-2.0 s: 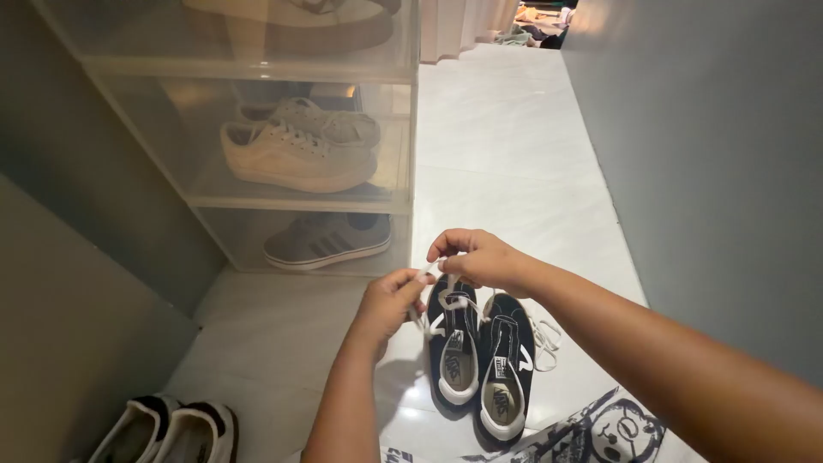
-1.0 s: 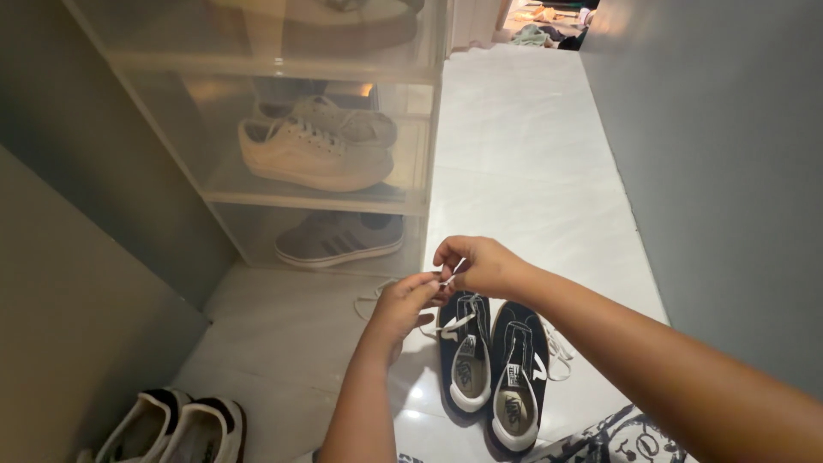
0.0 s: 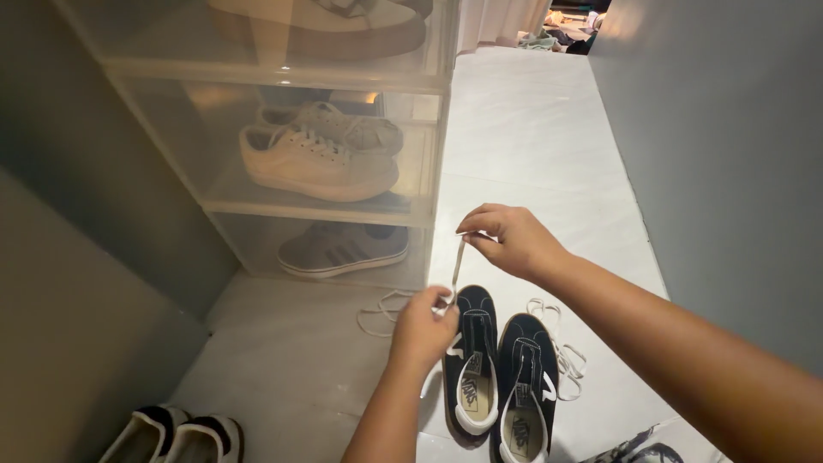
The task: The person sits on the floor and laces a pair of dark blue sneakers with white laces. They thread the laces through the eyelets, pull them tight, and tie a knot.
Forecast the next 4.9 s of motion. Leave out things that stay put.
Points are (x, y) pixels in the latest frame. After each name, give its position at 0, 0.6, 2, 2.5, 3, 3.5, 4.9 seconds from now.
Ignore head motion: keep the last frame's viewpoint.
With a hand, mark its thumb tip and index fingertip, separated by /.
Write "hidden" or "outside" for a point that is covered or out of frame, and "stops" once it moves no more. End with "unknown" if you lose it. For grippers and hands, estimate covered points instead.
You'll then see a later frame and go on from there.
dark blue Vans sneaker: (472, 363) (457, 368) (460, 372) (459, 372) (458, 372) (458, 375) (464, 384)
white shoelace: (455, 277) (408, 306) (397, 306) (398, 306) (394, 305) (396, 306) (407, 308)
left hand: (457, 307)/(446, 287) (446, 353)/(450, 334) (461, 328)/(462, 321) (446, 356)/(466, 330) (435, 349)/(456, 328) (450, 356)/(467, 340) (488, 383)/(463, 361)
right hand: (470, 240)/(462, 232) (482, 337)/(471, 329) (469, 351)/(476, 332) (485, 368)/(489, 347) (486, 363)/(492, 351) (482, 370)/(489, 353) (493, 345)/(492, 349)

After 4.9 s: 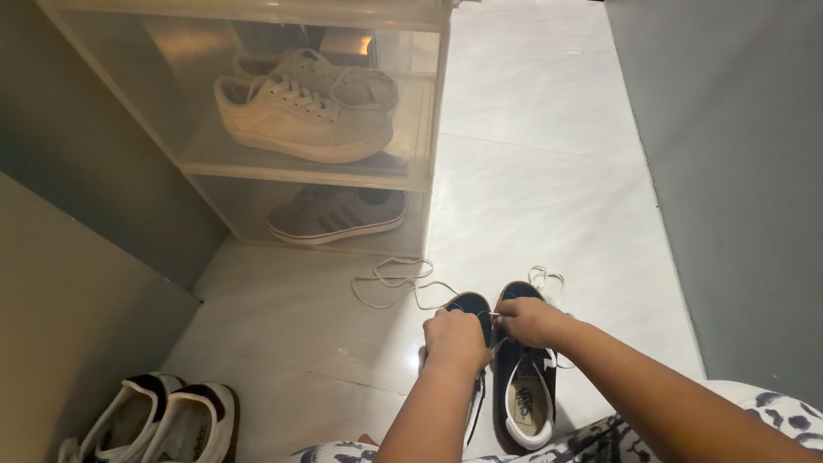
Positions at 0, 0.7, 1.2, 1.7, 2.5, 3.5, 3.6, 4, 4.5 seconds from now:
dark blue Vans sneaker: (468, 360) (455, 370) (453, 370) (415, 335) (413, 313) (420, 318) (420, 319) (411, 322) (443, 336)
white shoelace: (409, 283) (398, 285) (392, 282) (358, 300) (458, 259) (461, 259) (458, 259) (447, 261) (372, 291)
white sneaker with black stripes: (193, 428) (193, 428) (193, 428) outside (305, 337) (339, 311) (338, 314) (330, 311) (253, 360)
left hand: (492, 358)/(467, 337) (450, 320)/(450, 317) (447, 309)/(439, 308) (261, 364)/(246, 381) (256, 266)/(283, 261) (307, 261)/(327, 257) (307, 263)/(323, 260) (297, 263)/(313, 262) (283, 315)/(265, 319)
right hand: (499, 320)/(497, 323) (466, 376)/(484, 337) (471, 345)/(469, 329) (448, 310)/(452, 302) (437, 279)/(439, 278) (438, 280)/(458, 274) (435, 278)/(456, 274) (426, 280)/(450, 278) (466, 303)/(466, 297)

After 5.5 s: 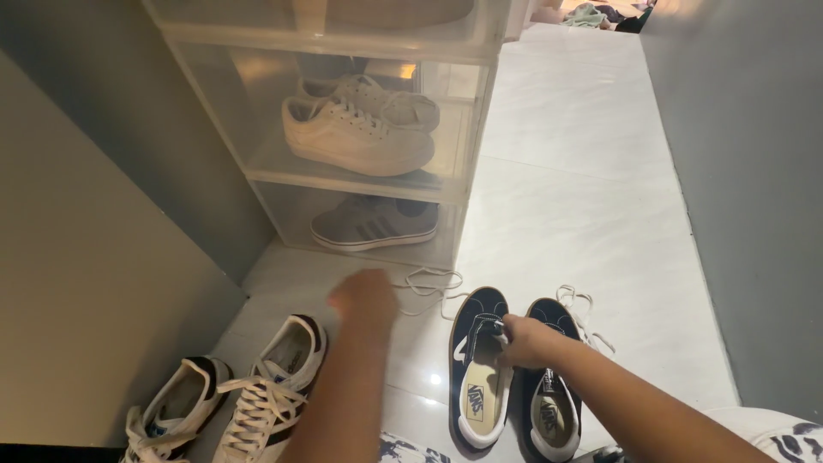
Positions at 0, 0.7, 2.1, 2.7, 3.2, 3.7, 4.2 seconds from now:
white shoelace: (428, 286) (436, 286) (440, 283) (439, 281) (431, 283) (438, 279) (467, 284)
left hand: (380, 298)/(376, 294) (475, 365)/(464, 344) (486, 358)/(493, 348) (487, 355)/(495, 345) (488, 345)/(491, 345) (484, 345)/(486, 343) (484, 347)/(482, 340)
right hand: (496, 366)/(504, 336) (491, 357)/(496, 352) (515, 341)/(516, 339) (512, 351)/(510, 344) (501, 348)/(501, 346) (496, 343)/(494, 346) (535, 312)/(530, 301)

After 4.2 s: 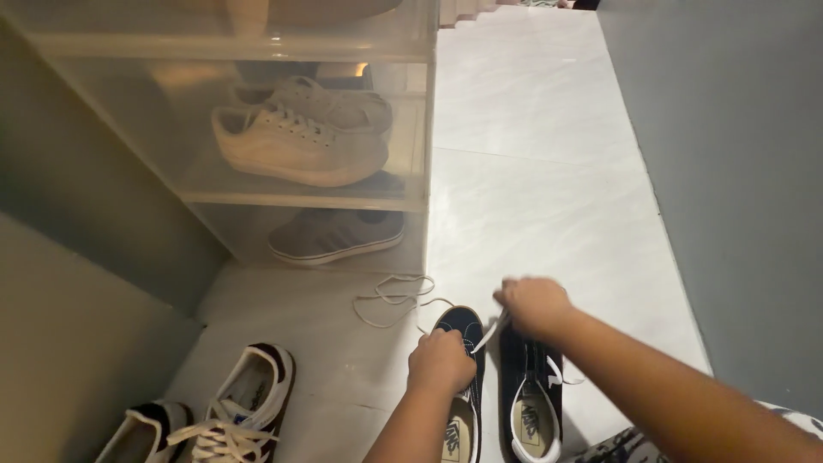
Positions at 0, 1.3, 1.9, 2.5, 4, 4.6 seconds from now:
dark blue Vans sneaker: (460, 382) (439, 395) (338, 424) (382, 416) (456, 405) (449, 408)
white shoelace: (431, 302) (428, 309) (428, 309) (428, 309) (448, 321) (473, 292)
white sneaker with black stripes: (242, 412) (242, 412) outside outside stops
left hand: (459, 359)/(458, 350) (429, 366)/(427, 356) (255, 397)/(253, 378) (358, 337)/(358, 325) (431, 298)/(432, 310) (477, 332)/(477, 332)
right hand: (511, 315)/(505, 304) (464, 361)/(463, 337) (391, 346)/(374, 310) (420, 340)/(411, 311) (472, 382)/(471, 335) (472, 239)/(465, 228)

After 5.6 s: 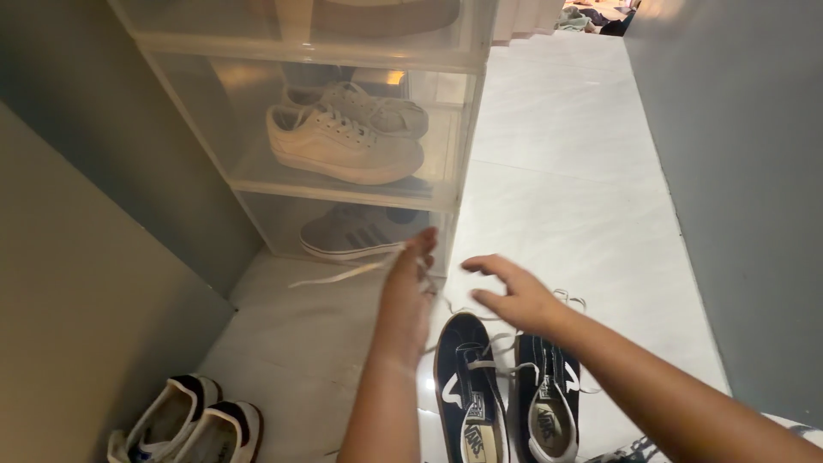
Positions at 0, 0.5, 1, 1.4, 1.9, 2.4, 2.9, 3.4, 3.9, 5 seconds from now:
white shoelace: (418, 277) (456, 288) (451, 289) (430, 292) (451, 281) (467, 313) (469, 311) (467, 307) (467, 309) (480, 345)
left hand: (415, 241)/(433, 234) (452, 247)/(474, 236) (351, 254)/(368, 250) (318, 232)/(335, 220) (318, 233)/(327, 220) (438, 327)/(442, 322) (448, 349)/(447, 342) (448, 354)/(451, 349) (450, 349)/(451, 349) (477, 370)/(469, 309)
right hand: (476, 296)/(466, 270) (457, 281)/(457, 275) (514, 292)/(516, 291) (503, 317)/(502, 315) (518, 286)/(520, 284) (478, 372)/(472, 358) (478, 374)/(475, 363) (470, 370)/(467, 352) (470, 367)/(466, 352) (498, 337)/(489, 339)

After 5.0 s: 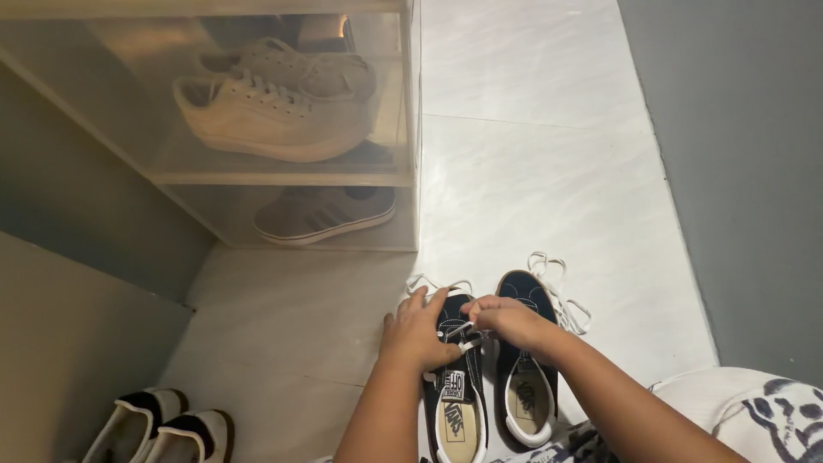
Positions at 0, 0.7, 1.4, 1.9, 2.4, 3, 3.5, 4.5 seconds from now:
dark blue Vans sneaker: (454, 377) (429, 375) (436, 380) (434, 375) (439, 381) (436, 373) (432, 377) (434, 382)
white shoelace: (457, 329) (459, 312) (438, 289) (463, 316) (440, 324) (442, 303) (439, 273) (442, 329)
left hand: (454, 357)/(443, 293) (404, 314)/(384, 283) (421, 335)/(416, 302) (411, 328)/(412, 308) (423, 302)/(416, 300) (410, 309)/(405, 304) (408, 292)/(409, 283) (431, 305)/(436, 314)
right hand: (474, 320)/(466, 322) (528, 276)/(529, 258) (433, 340)/(430, 329) (525, 288)/(521, 280) (451, 333)/(441, 313) (454, 272)/(446, 269) (448, 229)/(433, 258) (440, 343)/(444, 323)

